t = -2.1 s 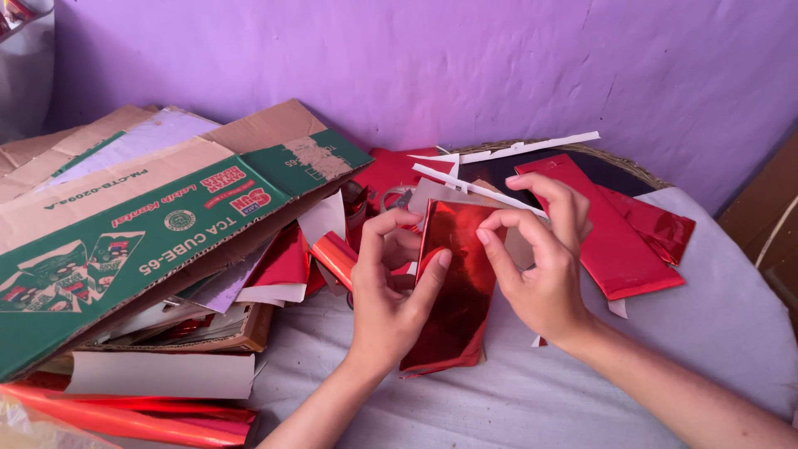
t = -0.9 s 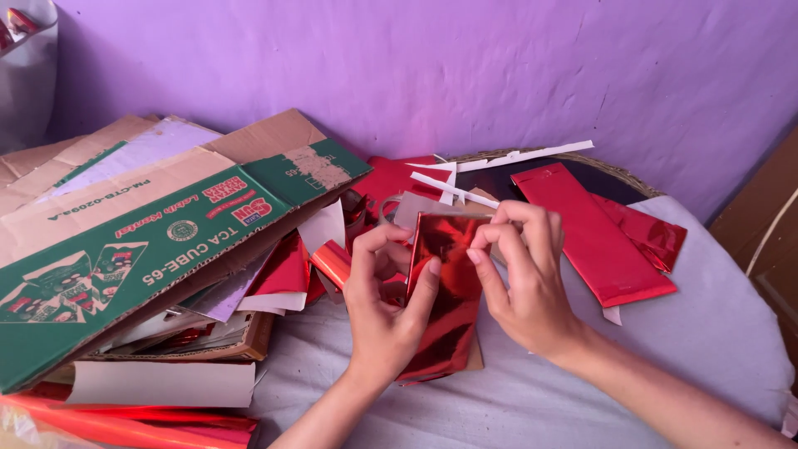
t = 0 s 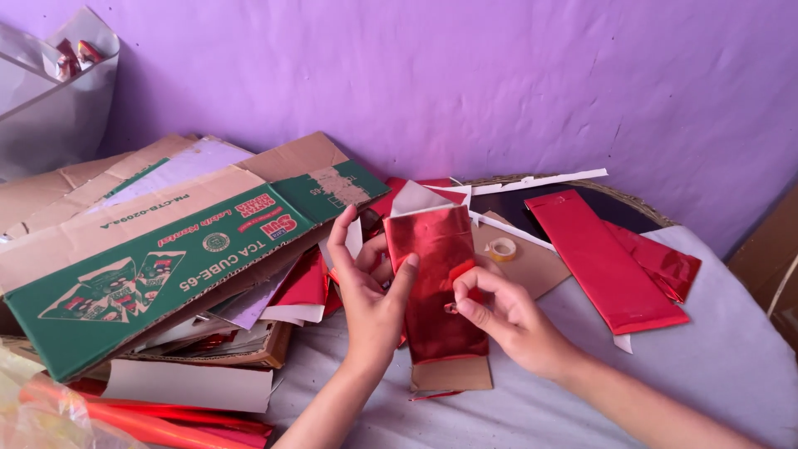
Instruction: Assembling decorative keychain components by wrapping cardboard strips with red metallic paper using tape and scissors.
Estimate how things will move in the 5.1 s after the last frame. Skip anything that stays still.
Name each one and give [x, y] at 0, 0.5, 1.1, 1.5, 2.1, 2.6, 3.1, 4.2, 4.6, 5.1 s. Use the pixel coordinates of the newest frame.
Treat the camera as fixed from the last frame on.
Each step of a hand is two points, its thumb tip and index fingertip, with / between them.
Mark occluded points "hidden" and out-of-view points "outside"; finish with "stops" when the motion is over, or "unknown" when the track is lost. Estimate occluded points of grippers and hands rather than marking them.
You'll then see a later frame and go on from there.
red foil-wrapped cardboard piece: [436, 284] [451, 306] [452, 307] [457, 309] [453, 314] [443, 301] stops
small loop of clear tape: [450, 308] [459, 295] [458, 296] [466, 288] [464, 299] [453, 315] [453, 318] hidden hidden hidden
left hand: [412, 264]/[353, 211] [426, 272]/[416, 223] [419, 260]/[418, 235] [426, 271]/[427, 254] [436, 285]/[438, 250] [429, 279]/[435, 240] [418, 290]/[436, 271] [416, 263]/[427, 235] [428, 277]/[431, 256] [432, 292]/[443, 257]
right hand: [459, 306]/[455, 305] [471, 296]/[465, 297] [470, 299]/[464, 299] [475, 293]/[471, 293] [473, 303]/[468, 303] [466, 320]/[466, 320] [465, 321]/[462, 319] [461, 326]/[461, 322] stops

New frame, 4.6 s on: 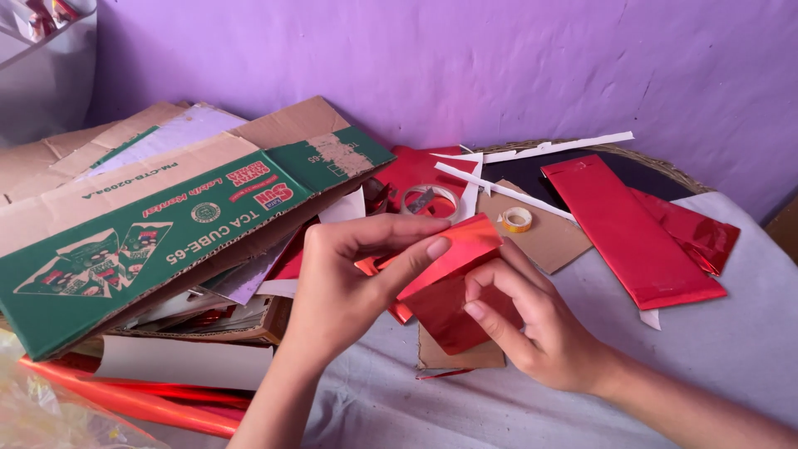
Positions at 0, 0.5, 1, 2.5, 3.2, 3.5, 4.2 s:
red foil-wrapped cardboard piece: [451, 282] [450, 279] [442, 262] [510, 243] [526, 240] [527, 241] [520, 248]
left hand: [439, 252]/[442, 229] [443, 268]/[456, 229] [451, 235]/[437, 272] [512, 221]/[487, 190] [526, 218]/[522, 213] [522, 211]/[528, 211] [520, 207]/[494, 198]
right hand: [472, 309]/[473, 305] [469, 309]/[471, 303] [479, 295]/[481, 288] [531, 223]/[528, 227] [541, 201]/[538, 207] [538, 204]/[535, 212] [533, 208]/[529, 214]

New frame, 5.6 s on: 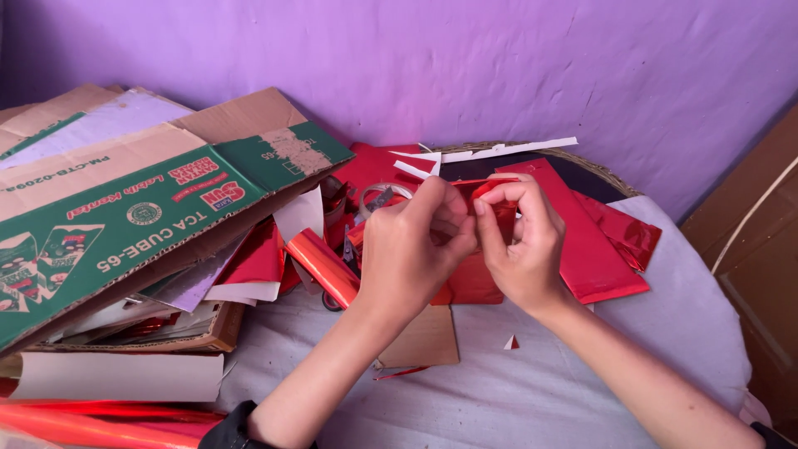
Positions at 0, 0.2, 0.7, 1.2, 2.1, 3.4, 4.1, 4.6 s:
red foil-wrapped cardboard piece: [474, 247] [468, 248] [465, 247] [473, 247] [434, 180] [443, 167] [438, 187] [408, 192]
left hand: [464, 226]/[458, 216] [460, 208]/[445, 197] [445, 196]/[450, 181] [456, 206]/[460, 179] [407, 195]/[436, 182] [399, 188]/[387, 203] [385, 173]/[386, 169] [382, 177]/[392, 164]
right hand: [476, 197]/[485, 202] [477, 198]/[487, 203] [468, 225]/[508, 215] [487, 206]/[521, 167] [494, 204]/[487, 178] [499, 194]/[511, 189] [481, 213]/[495, 168] [477, 221]/[476, 216]

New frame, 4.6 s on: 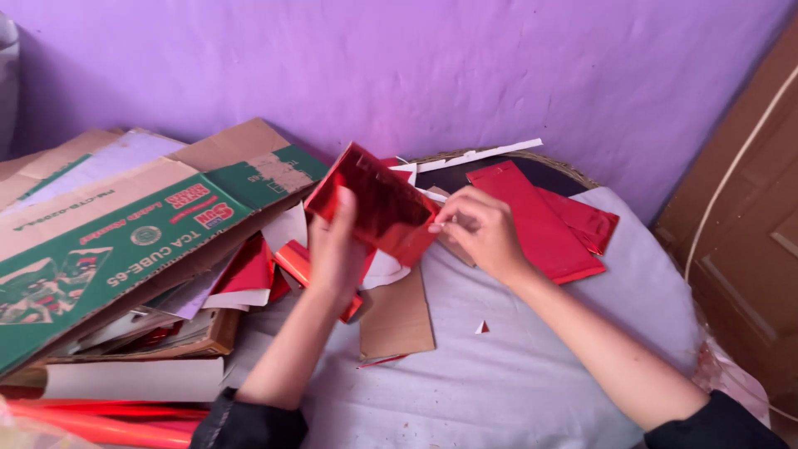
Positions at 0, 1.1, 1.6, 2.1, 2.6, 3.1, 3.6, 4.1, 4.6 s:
red foil-wrapped cardboard piece: [373, 205] [365, 208] [365, 198] [369, 198] [373, 195] [378, 196] [395, 183] [416, 194] [422, 196]
left hand: [346, 193]/[356, 181] [388, 209]/[379, 202] [389, 217]/[384, 220] [391, 220]/[388, 225] [396, 217]/[393, 218] [397, 222]/[396, 217] [405, 224]/[395, 218] [414, 229]/[411, 223] [403, 219]/[396, 233]
right hand: [439, 224]/[436, 220] [408, 236]/[409, 228] [409, 232]/[408, 240] [413, 230]/[417, 235] [415, 233]/[418, 231] [416, 234]/[433, 193] [429, 222]/[434, 214] [422, 227]/[420, 223] [421, 227]/[423, 216]

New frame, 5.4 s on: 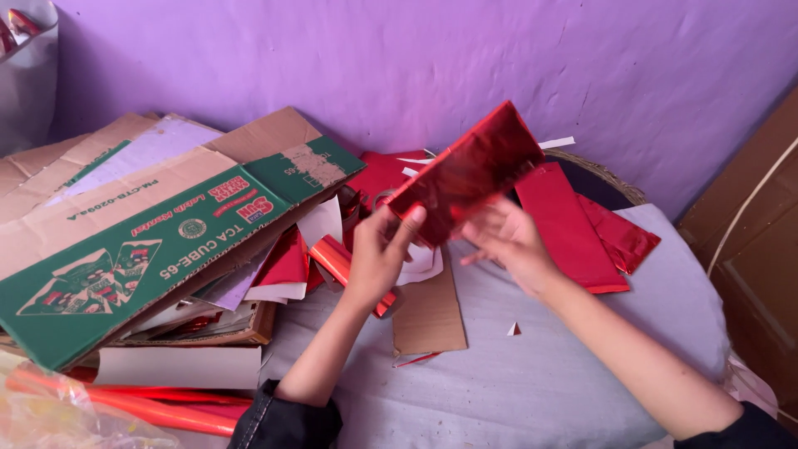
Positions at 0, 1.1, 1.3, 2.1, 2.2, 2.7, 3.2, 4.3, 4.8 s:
red foil-wrapped cardboard piece: [466, 172] [449, 248] [431, 255] [439, 268] stops
small red foil scrap: hidden [377, 206] [360, 187] [454, 218] [454, 216] [448, 225] [444, 232] stops
left hand: [426, 210]/[423, 222] [375, 223]/[368, 202] [374, 205]/[352, 168] [451, 225]/[426, 198] [454, 236]/[439, 205] [421, 247]/[401, 224] [460, 232]/[433, 209] [428, 233]/[425, 229] [431, 234]/[428, 229]
right hand: [465, 226]/[468, 199] [463, 253]/[473, 201] [446, 265]/[441, 231] [453, 236]/[458, 241] [452, 234]/[456, 239] [450, 235]/[457, 241] [447, 244]/[452, 233] [462, 235]/[459, 228] [451, 258]/[448, 228]

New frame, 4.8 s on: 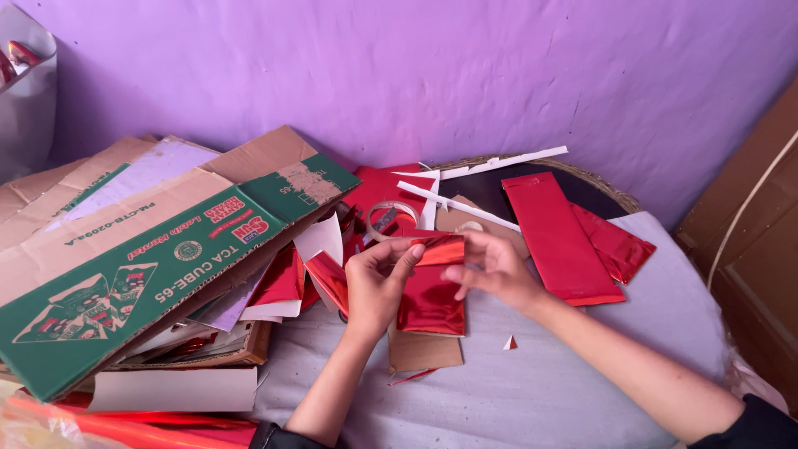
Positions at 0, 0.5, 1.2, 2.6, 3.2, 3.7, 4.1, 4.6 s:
red foil-wrapped cardboard piece: [433, 284] [433, 284] [433, 284] [433, 284] [431, 280] [345, 191] [377, 193] [349, 186]
small red foil scrap: [439, 251] [446, 257] [441, 258] [418, 247] [458, 222] [448, 226] [447, 252] [432, 246]
left hand: [422, 250]/[419, 244] [427, 257]/[428, 251] [441, 272]/[423, 274] [413, 262]/[401, 232] [425, 285]/[394, 249] [347, 218]/[326, 196] [370, 220]/[365, 202] [345, 216]/[334, 195]
right hand: [443, 273]/[440, 243] [440, 272]/[441, 267] [443, 272]/[443, 259] [469, 234]/[466, 214] [468, 232]/[473, 201] [461, 236]/[462, 220] [447, 255]/[447, 220] [456, 242]/[455, 233]

